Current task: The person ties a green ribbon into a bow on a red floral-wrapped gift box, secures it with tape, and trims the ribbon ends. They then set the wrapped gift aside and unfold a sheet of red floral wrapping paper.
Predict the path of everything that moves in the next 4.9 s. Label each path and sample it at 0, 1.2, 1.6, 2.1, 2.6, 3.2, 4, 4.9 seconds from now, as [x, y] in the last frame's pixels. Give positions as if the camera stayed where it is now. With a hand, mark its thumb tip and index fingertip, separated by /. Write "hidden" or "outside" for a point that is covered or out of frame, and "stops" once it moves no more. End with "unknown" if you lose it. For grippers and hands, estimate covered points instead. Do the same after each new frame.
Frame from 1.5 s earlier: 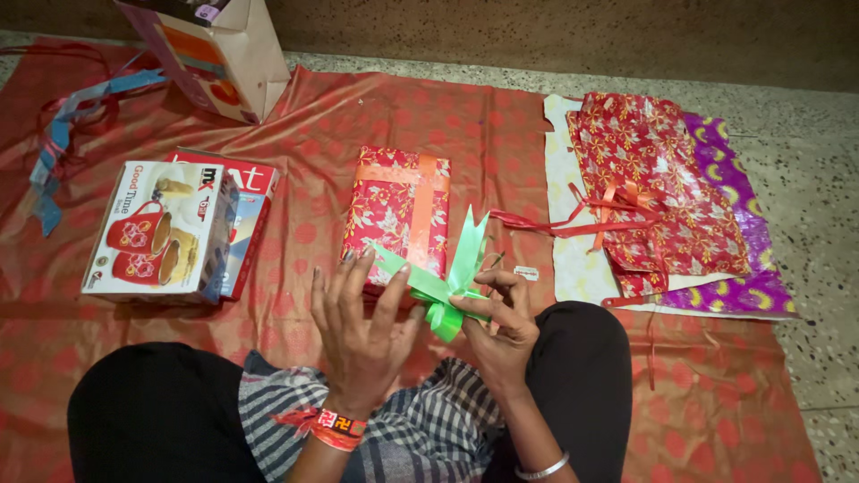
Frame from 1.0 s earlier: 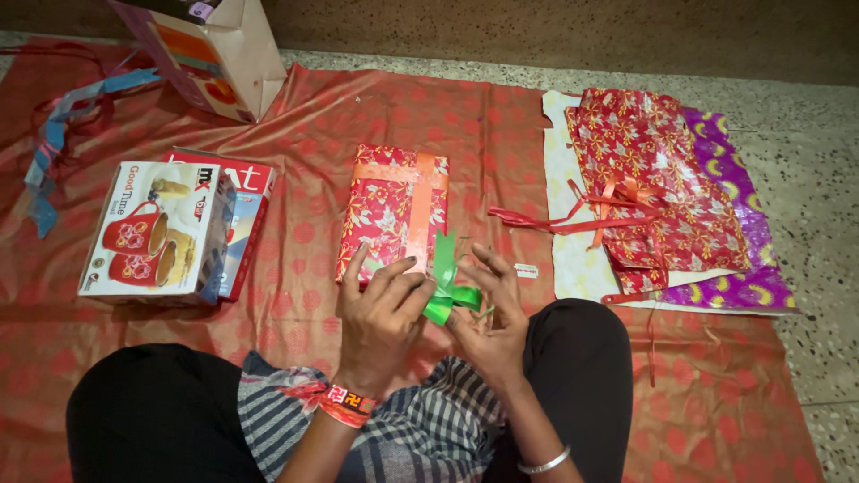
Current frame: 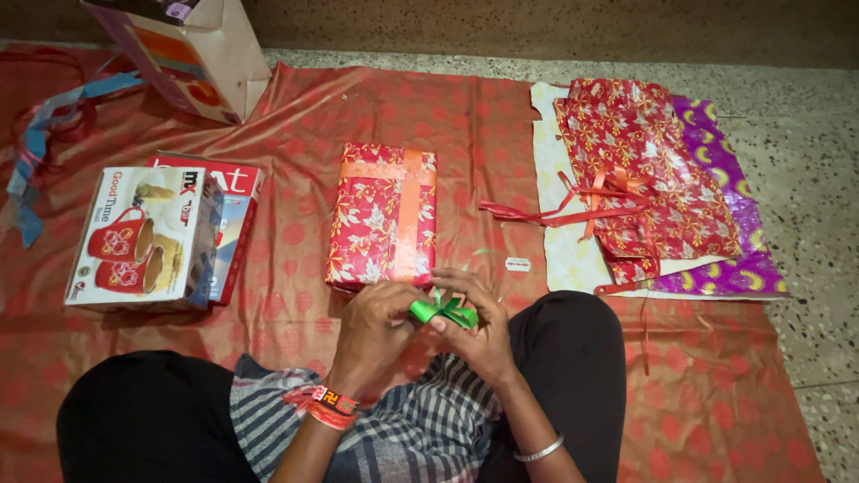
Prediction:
green ribbon bow: [443, 310] [369, 287] [367, 289] [389, 301] [390, 290] [420, 251] [419, 246] [429, 283]
small piece of clear tape: hidden hidden hidden hidden hidden [567, 225] [524, 233] [507, 241]
left hand: [420, 318]/[423, 308] [362, 297]/[361, 279] [360, 301]/[358, 282] [384, 313]/[384, 296] [383, 302]/[383, 280] [411, 260]/[418, 245] [408, 253]/[411, 242] [418, 315]/[432, 286]
right hand: [434, 322]/[437, 284] [674, 322]/[692, 307] [616, 293]/[625, 271] [535, 249]/[536, 231] [536, 253]/[535, 237] [538, 234]/[534, 216] [523, 236]/[525, 230] [507, 282]/[515, 247]

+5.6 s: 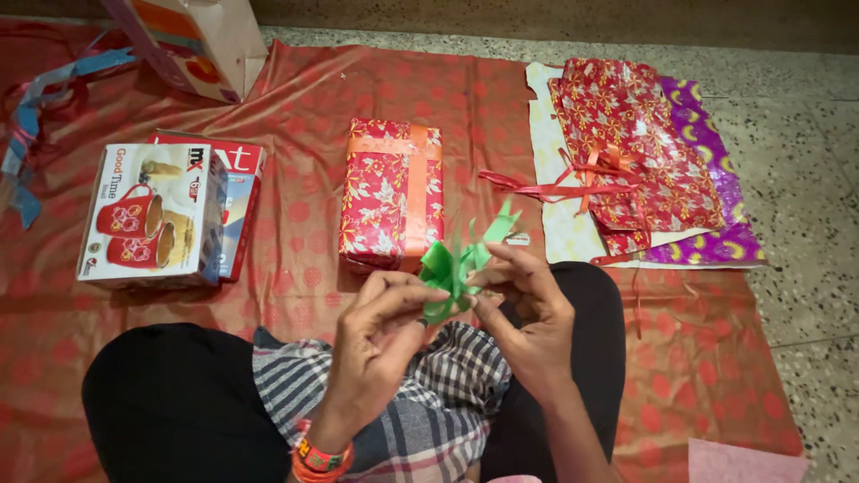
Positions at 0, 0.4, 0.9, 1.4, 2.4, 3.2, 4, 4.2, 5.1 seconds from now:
green ribbon bow: [454, 278] [429, 275] [407, 284] [419, 274] [430, 264] [427, 262] [431, 262] stops
left hand: [421, 324]/[440, 299] [426, 284]/[394, 245] [391, 276]/[319, 216] [416, 281]/[415, 264] [433, 280]/[428, 250] [426, 267]/[418, 246] [431, 267]/[426, 244] [426, 267]/[422, 244] [422, 270]/[423, 243]
right hand: [473, 299]/[493, 246] [448, 303]/[465, 253] [483, 273]/[500, 239] [476, 269]/[475, 252] [444, 269]/[448, 265] [443, 276]/[442, 259] [441, 276]/[446, 267] [448, 279]/[443, 267] [464, 266]/[469, 258]

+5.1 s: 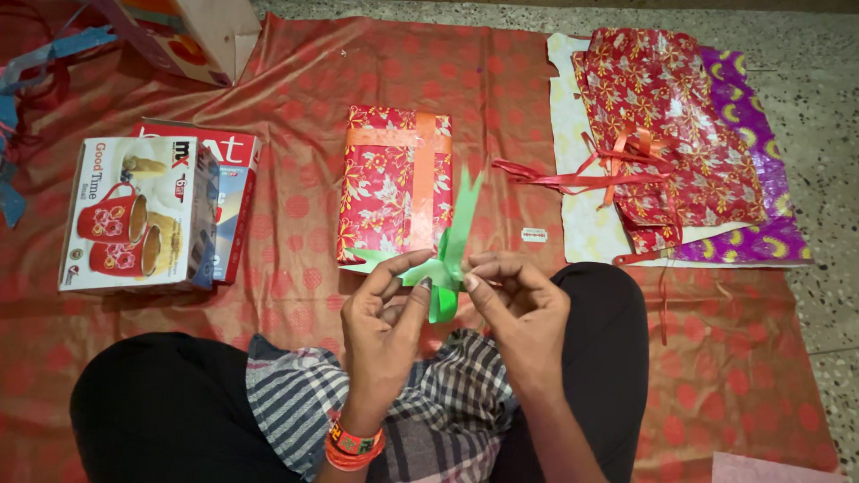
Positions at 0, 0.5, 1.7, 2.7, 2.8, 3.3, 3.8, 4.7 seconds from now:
left hand: [425, 284]/[427, 253] [434, 287]/[435, 258] [434, 287]/[438, 262] [439, 292]/[444, 270] [439, 291]/[446, 269] [441, 291]/[446, 269] [447, 291]/[451, 268] [429, 268]/[436, 247]
right hand: [472, 280]/[479, 271] [471, 273]/[475, 268] [487, 277]/[472, 256] [479, 275]/[486, 256] [478, 276]/[484, 254] [471, 274]/[485, 251] [459, 279]/[488, 236] [450, 280]/[469, 217]

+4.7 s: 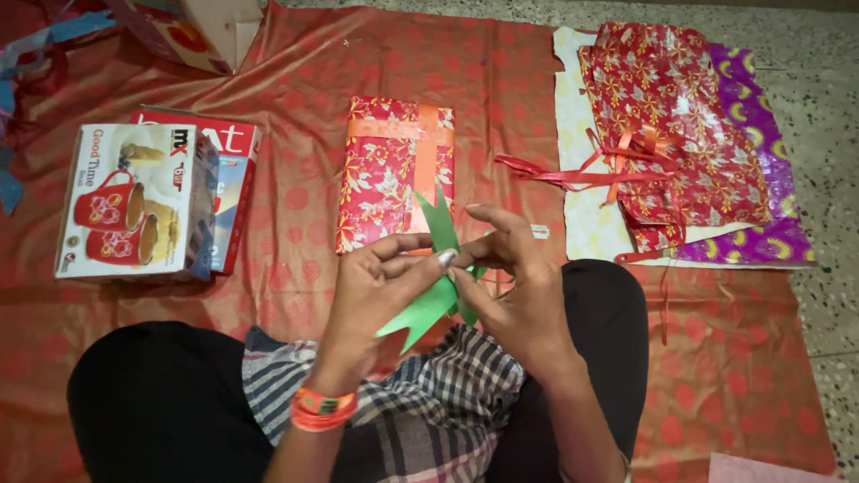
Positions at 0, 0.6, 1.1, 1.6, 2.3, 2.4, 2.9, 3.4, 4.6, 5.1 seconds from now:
green ribbon bow: [444, 275] [429, 279] [435, 285] [436, 284] [436, 273] [437, 273] [441, 261] [443, 261] [478, 294] [439, 299]
left hand: [433, 259]/[440, 238] [421, 249]/[427, 260] [431, 258]/[435, 269] [431, 256]/[435, 267] [415, 247]/[422, 257] [416, 244]/[422, 257] [415, 239]/[421, 253] [413, 240]/[415, 253] [366, 281]/[378, 270] [412, 291]/[417, 279]
right hand: [454, 272]/[475, 208] [444, 288]/[454, 235] [451, 297]/[466, 223] [451, 298]/[449, 219] [441, 324]/[454, 242] [446, 309]/[452, 251] [458, 292]/[465, 263] [454, 296]/[465, 282] [494, 300]/[484, 276] [464, 298]/[450, 281]

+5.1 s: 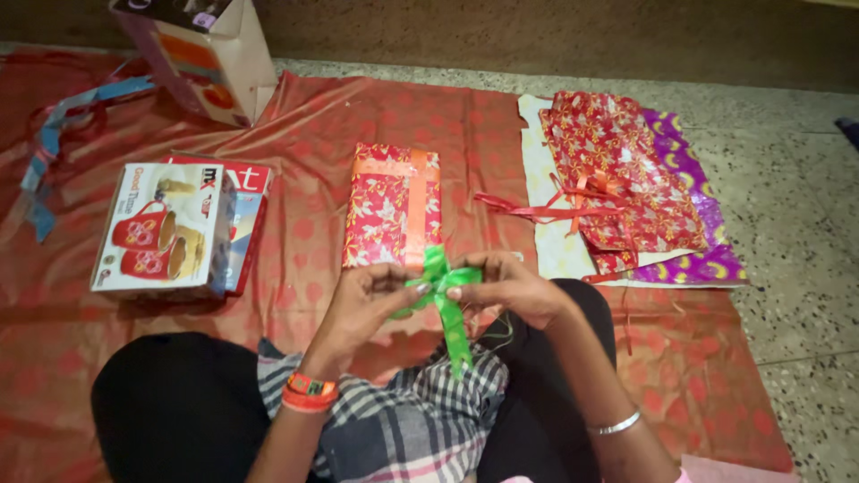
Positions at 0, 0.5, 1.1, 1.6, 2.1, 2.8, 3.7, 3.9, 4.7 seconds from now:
green ribbon bow: [438, 286] [421, 223] [424, 167] [421, 170] [414, 178] [414, 178] [427, 180] [427, 181] [419, 182]
red floral-wrapped gift box: [393, 212] [393, 212] [393, 212] [393, 212] [400, 219] [415, 238] stops
left hand: [412, 294]/[415, 286] [402, 231]/[402, 225] [410, 180]/[404, 177] [405, 182]/[387, 161] [337, 240]/[342, 235] [370, 258]/[344, 238] [441, 218]/[410, 169] [441, 217]/[408, 167] [425, 211]/[407, 183]
right hand: [456, 296]/[444, 285] [440, 235]/[433, 226] [437, 185]/[441, 177] [435, 193]/[461, 174] [469, 263]/[476, 247] [491, 233]/[490, 223] [584, 190]/[595, 185] [548, 188]/[552, 181] [466, 200]/[465, 188]

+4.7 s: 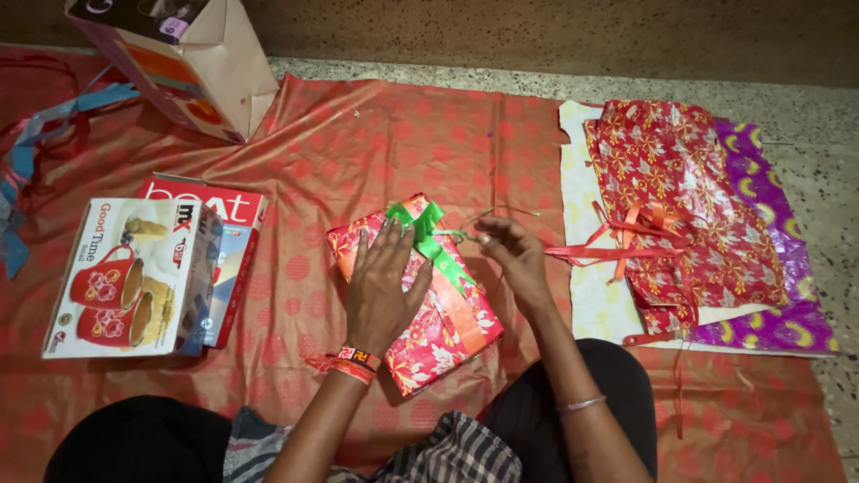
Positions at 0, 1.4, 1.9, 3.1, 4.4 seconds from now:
green ribbon bow: [421, 229] [420, 237] [425, 245] [428, 247] [419, 227]
left hand: [429, 263]/[409, 226] [418, 241]/[420, 223] [403, 244]/[414, 240] [411, 244]/[422, 243] [426, 241]/[394, 186]
right hand: [483, 240]/[483, 222] [476, 248]/[474, 240] [483, 236]/[478, 222] [410, 175]/[401, 193] [437, 242]/[448, 233]

